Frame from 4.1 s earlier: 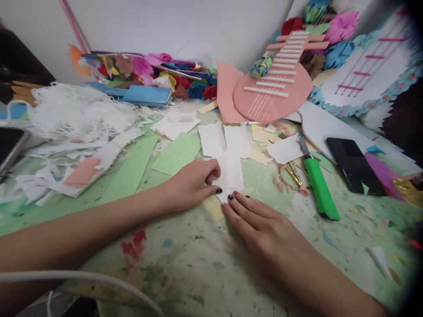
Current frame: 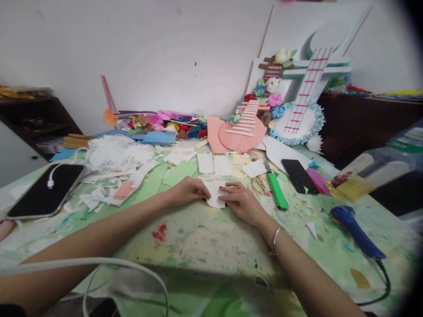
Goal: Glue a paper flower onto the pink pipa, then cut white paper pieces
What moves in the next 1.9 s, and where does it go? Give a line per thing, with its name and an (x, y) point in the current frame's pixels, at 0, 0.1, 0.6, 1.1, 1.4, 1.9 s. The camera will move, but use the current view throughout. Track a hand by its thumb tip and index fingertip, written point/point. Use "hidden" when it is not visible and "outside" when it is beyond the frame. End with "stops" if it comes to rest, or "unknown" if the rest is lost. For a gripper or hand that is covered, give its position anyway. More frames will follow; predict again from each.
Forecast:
left hand: (207, 197)/(210, 199) (208, 198)/(210, 199) (213, 200)/(213, 204) stops

